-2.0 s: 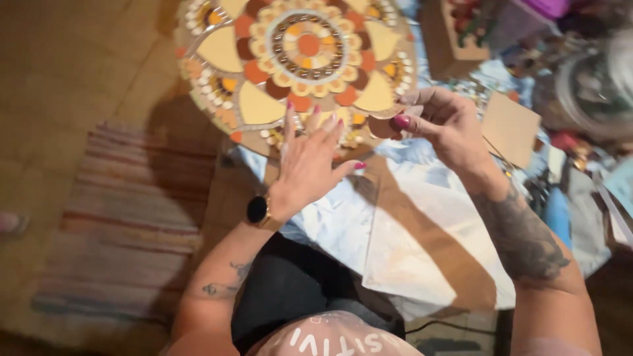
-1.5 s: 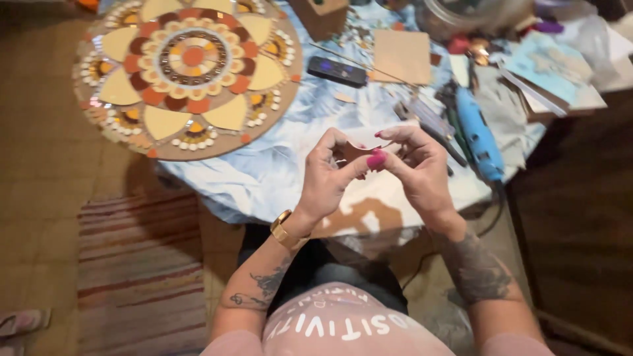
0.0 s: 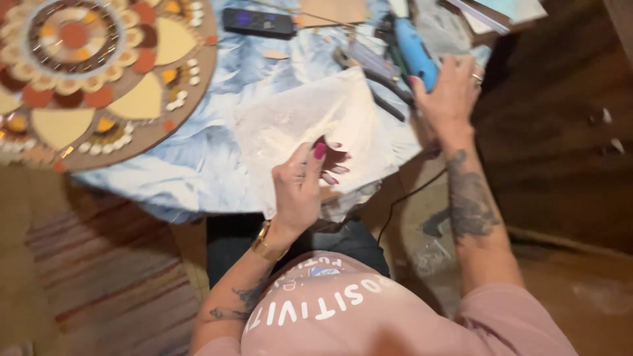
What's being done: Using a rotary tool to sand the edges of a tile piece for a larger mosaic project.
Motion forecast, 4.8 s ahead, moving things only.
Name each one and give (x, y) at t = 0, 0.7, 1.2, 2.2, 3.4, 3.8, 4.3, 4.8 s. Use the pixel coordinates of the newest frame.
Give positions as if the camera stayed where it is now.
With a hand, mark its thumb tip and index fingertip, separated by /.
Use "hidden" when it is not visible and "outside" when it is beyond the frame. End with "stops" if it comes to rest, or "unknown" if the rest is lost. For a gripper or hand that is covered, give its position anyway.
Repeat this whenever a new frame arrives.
reddish-brown curved tile piece: (331, 156) (334, 158) (343, 159) (354, 165) (375, 184) (372, 183) stops
blue rotary tool: (414, 51) (482, 103) (428, 145) (429, 158) (406, 191) (404, 190) (401, 192) (401, 194)
left hand: (324, 149)/(338, 144) (329, 156)/(339, 154) (340, 153)/(346, 176) (349, 160)/(346, 188) (360, 171)/(369, 174) stops
right hand: (417, 79)/(441, 60) (483, 129)/(470, 109) (440, 190)/(417, 142) (437, 197)/(416, 147) (387, 193)/(407, 174) (391, 194)/(406, 171) (390, 196)/(402, 173) (386, 198)/(401, 176)

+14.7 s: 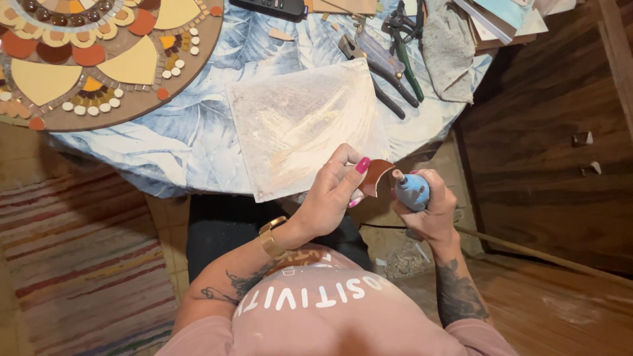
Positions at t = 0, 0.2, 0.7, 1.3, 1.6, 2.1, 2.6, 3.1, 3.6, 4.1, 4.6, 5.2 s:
blue rotary tool: (412, 191) (409, 190) (408, 191) (415, 190) (412, 191) (411, 190) (409, 190) (400, 196) (401, 200) (399, 204) stops
right hand: (394, 194)/(415, 176) (391, 193)/(412, 174) (391, 194)/(411, 175) (394, 193)/(417, 172) (395, 194)/(415, 173) (394, 197)/(412, 174) (392, 195)/(411, 174) (380, 200)/(398, 179) (383, 202)/(399, 184) (380, 207)/(396, 187) (380, 206)/(396, 185) (375, 211)/(391, 188)

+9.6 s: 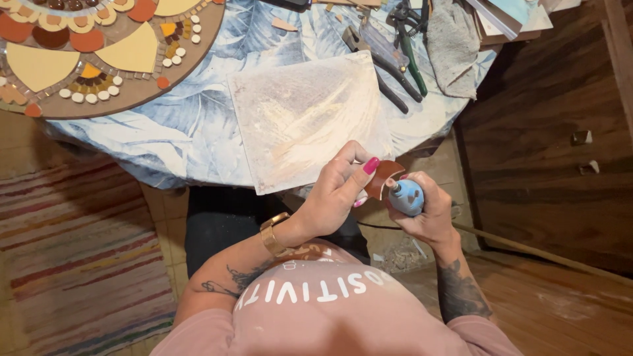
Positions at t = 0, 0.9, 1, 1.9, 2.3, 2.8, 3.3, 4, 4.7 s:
right hand: (382, 202)/(403, 180) (385, 202)/(407, 180) (385, 202)/(406, 180) (383, 207)/(400, 184) (382, 209)/(397, 186) (381, 211)/(397, 190) (380, 211)/(399, 187) (380, 212)/(395, 190) (384, 205)/(401, 185)

